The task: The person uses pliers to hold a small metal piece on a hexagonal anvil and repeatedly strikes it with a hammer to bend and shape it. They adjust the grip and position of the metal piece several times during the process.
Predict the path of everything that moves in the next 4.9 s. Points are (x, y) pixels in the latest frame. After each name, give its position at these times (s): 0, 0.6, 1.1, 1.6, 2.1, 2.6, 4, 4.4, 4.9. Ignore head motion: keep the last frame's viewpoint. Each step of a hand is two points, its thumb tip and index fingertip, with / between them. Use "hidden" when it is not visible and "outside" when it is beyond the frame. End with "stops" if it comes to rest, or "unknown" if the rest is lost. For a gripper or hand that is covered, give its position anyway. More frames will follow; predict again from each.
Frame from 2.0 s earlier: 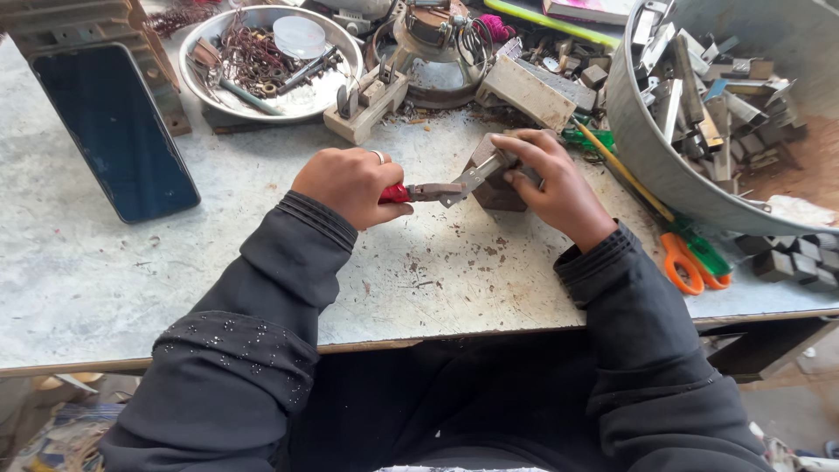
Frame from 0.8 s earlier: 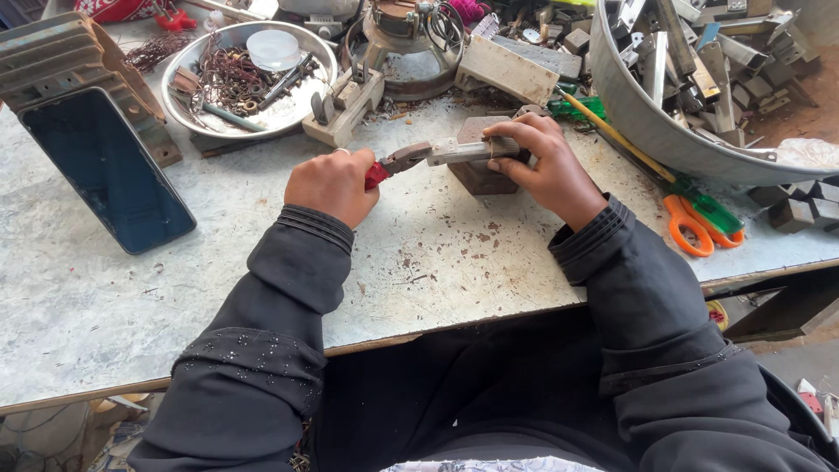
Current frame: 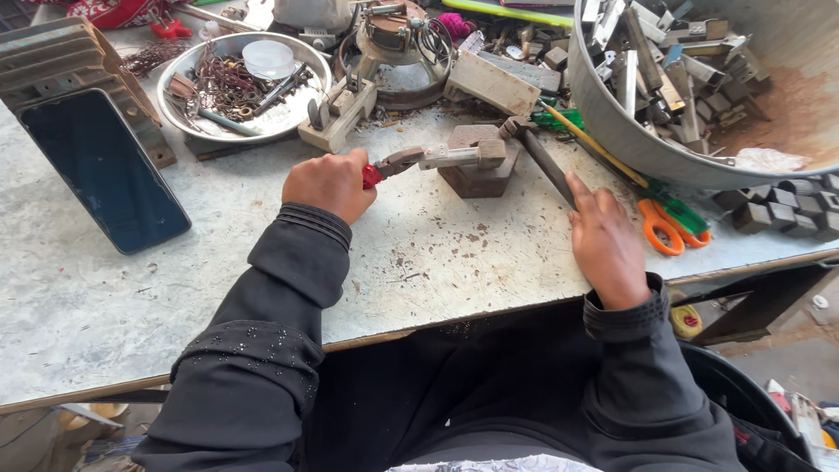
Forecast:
red-handled pliers: (389, 165) (387, 166) (393, 169) (395, 167) (396, 185) (403, 184) (412, 206) (410, 197) (401, 200)
claw hammer: (547, 165) (635, 168) (795, 174) (561, 153) (561, 173) stops
metal bracket with perforated hinge plate: (455, 156) (454, 157) (458, 158) (457, 152) (469, 184) (481, 190) (487, 215) (487, 205) (479, 219)
left hand: (370, 187)/(354, 177) (368, 186)/(355, 176) (369, 185)/(360, 177) (370, 183)/(364, 177) (378, 176)/(371, 177) (387, 185)/(381, 178) (390, 206)/(379, 195) (389, 175)/(382, 178) (382, 177)/(383, 173)
right hand: (572, 221)/(575, 178) (620, 221)/(631, 192) (677, 237)/(725, 168) (583, 209)/(581, 164) (496, 222)/(521, 157) (502, 211)/(517, 182) (505, 221)/(508, 207) (512, 220)/(510, 198) (505, 242)/(507, 215)

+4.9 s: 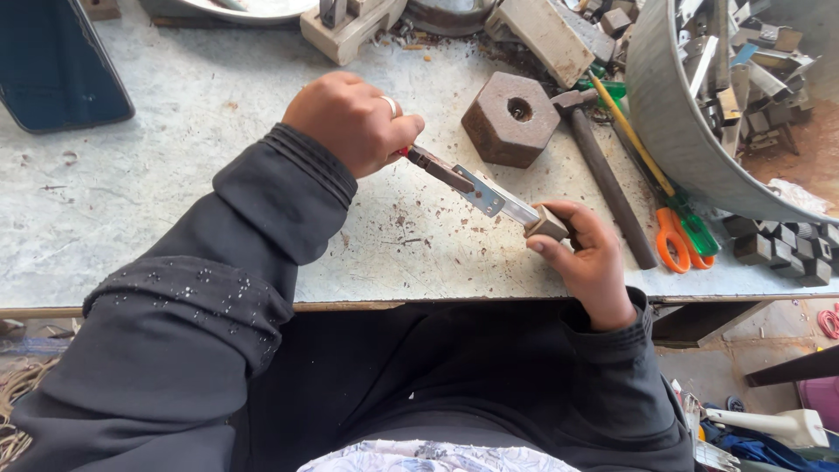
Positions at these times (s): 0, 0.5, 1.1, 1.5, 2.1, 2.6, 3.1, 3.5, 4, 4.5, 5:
red-handled pliers: (425, 160) (434, 178) (418, 151) (418, 153) (411, 111) (422, 132) (439, 147) (442, 161) (443, 166) stops
metal bracket with perforated hinge plate: (510, 207) (506, 234) (523, 219) (531, 203) (560, 199) (581, 195) (531, 202) (521, 208) (521, 212) stops
left hand: (409, 126)/(412, 121) (425, 131)/(422, 134) (413, 134)/(394, 121) (398, 134)/(401, 118) (394, 99)/(408, 72) (401, 128)/(402, 105) (417, 146)/(425, 116) (421, 146)/(435, 123) (413, 142)/(436, 126) (422, 144)/(443, 132) (430, 142)/(458, 125)
right hand: (530, 239)/(538, 208) (513, 275)/(524, 243) (524, 252)/(541, 225) (535, 244)/(550, 217) (575, 235)/(558, 219) (604, 229)/(574, 221) (534, 241)/(547, 220) (528, 247)/(543, 221) stops

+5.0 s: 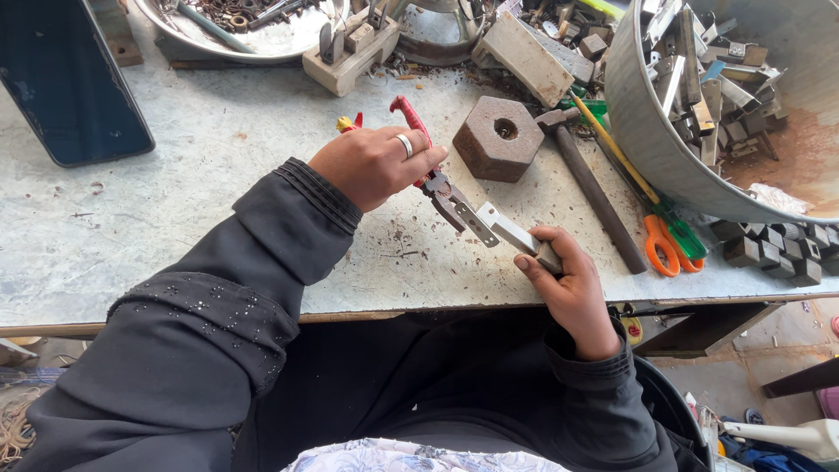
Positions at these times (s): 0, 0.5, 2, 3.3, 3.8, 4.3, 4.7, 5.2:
red-handled pliers: (438, 187) (432, 192) (423, 194) (386, 135) (388, 135) (389, 133) (384, 140) (373, 134)
claw hammer: (590, 185) (590, 185) (590, 185) (603, 175) (632, 152) (734, 183) (593, 162) (594, 170)
metal bracket with perforated hinge plate: (506, 228) (501, 233) (494, 231) (467, 138) (466, 139) (466, 138) (461, 138) (450, 123)
left hand: (420, 165)/(444, 148) (426, 179)/(438, 114) (416, 175)/(403, 166) (355, 107)/(351, 115) (354, 103)/(353, 108) (359, 108)/(352, 108) (364, 126)/(351, 123) (347, 126)/(338, 123)
right hand: (517, 259)/(530, 238) (508, 265)/(525, 240) (502, 260)/(518, 234) (607, 210)/(631, 171) (597, 227)/(597, 222) (590, 234)/(611, 203) (581, 221)/(607, 179) (591, 222)/(596, 189)

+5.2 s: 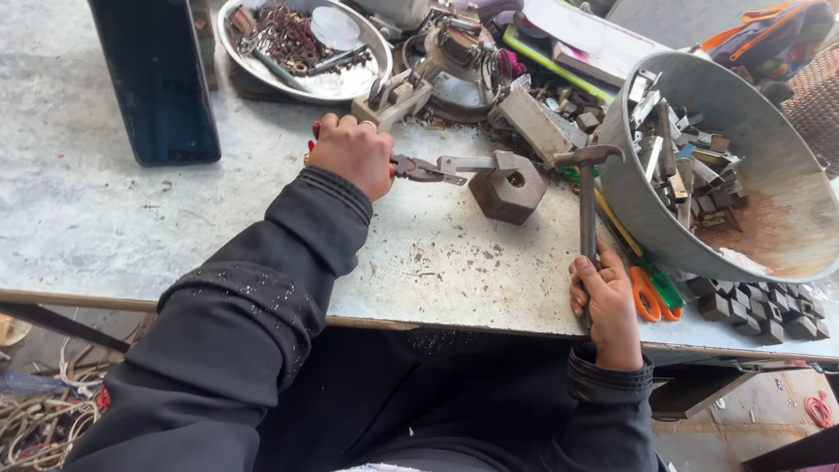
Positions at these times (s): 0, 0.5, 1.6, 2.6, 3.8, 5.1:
red-handled pliers: (404, 167) (404, 170) (405, 172) (409, 171) (398, 162) (397, 149)
claw hammer: (587, 216) (586, 215) (506, 223) (583, 228) (600, 271) (600, 271)
metal bracket with perforated hinge plate: (469, 164) (469, 167) (462, 168) (476, 164) (447, 161) (441, 165)
left hand: (383, 157)/(375, 154) (385, 162)/(374, 158) (383, 164)/(374, 162) (380, 165)/(376, 164) (381, 172)/(376, 158) (393, 157)/(391, 138)
right hand: (583, 259)/(588, 233) (583, 260)/(591, 232) (520, 263)/(511, 216) (591, 286)/(605, 243) (647, 250)/(678, 240) (452, 196)/(450, 185)

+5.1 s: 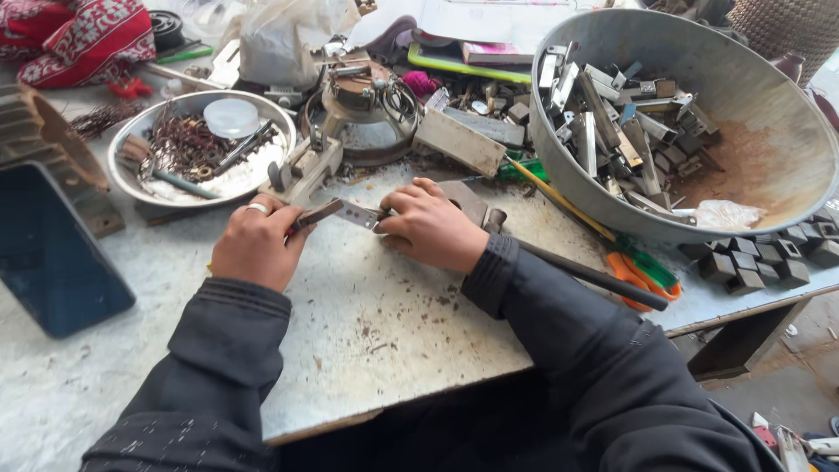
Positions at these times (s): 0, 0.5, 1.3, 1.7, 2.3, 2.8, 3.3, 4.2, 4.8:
red-handled pliers: (312, 218) (308, 209) (350, 248) (351, 248) (358, 251) (362, 250) (367, 258) (355, 249) (353, 243)
metal bracket with perforated hinge plate: (363, 216) (514, 106) hidden hidden hidden hidden hidden hidden hidden
left hand: (311, 227)/(302, 209) (318, 214)/(309, 191) (339, 247)/(337, 233) (352, 252)/(343, 231) (364, 256)/(354, 221) (362, 260)/(347, 206) (346, 264)/(338, 204) (340, 259)/(334, 193) (342, 258)/(330, 197)
right hand: (385, 244)/(380, 232) (507, 132)/(530, 107) (436, 209)/(425, 183) (382, 268)/(362, 240) (379, 264)/(356, 233) (393, 258)/(359, 234) (390, 262)/(358, 238) (387, 257)/(357, 227) (388, 257)/(371, 210)

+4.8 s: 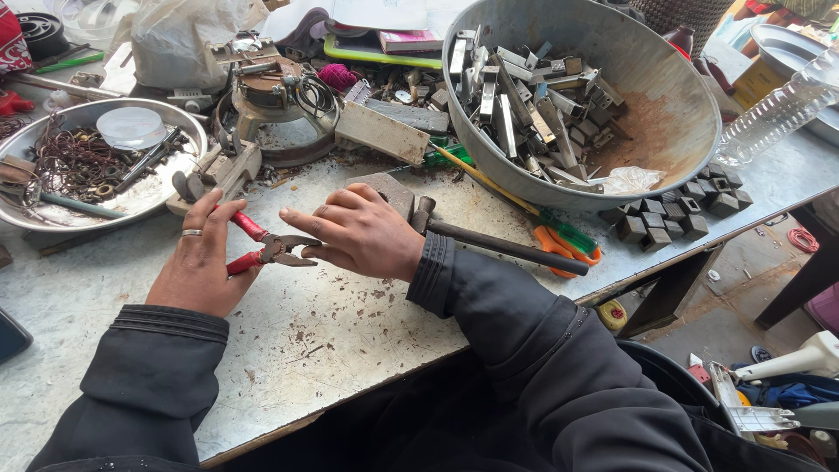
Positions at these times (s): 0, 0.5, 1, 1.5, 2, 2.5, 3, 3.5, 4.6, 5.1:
red-handled pliers: (273, 249) (270, 251) (269, 244) (270, 246) (275, 257) (279, 261) (283, 257) (284, 250) (245, 211) (247, 214)
second metal bracket with block end: hidden hidden hidden hidden hidden hidden (591, 54) (597, 42) (342, 202) (317, 221)
left hand: (263, 266)/(239, 204) (260, 265)/(235, 210) (262, 262)/(231, 208) (262, 263)/(228, 203) (262, 274)/(233, 208) (271, 275)/(239, 207) (271, 273)/(240, 206) (273, 267)/(235, 203) (234, 234)/(162, 173) (231, 237)/(167, 174)
right hand: (308, 259)/(280, 212) (308, 263)/(281, 217) (318, 242)/(302, 218) (591, 59)/(589, 57) (590, 113)/(581, 96) (588, 113)/(569, 103) (632, 35)/(624, 40) (662, 10)/(641, 12) (382, 182)/(385, 174) (357, 220)/(357, 205)

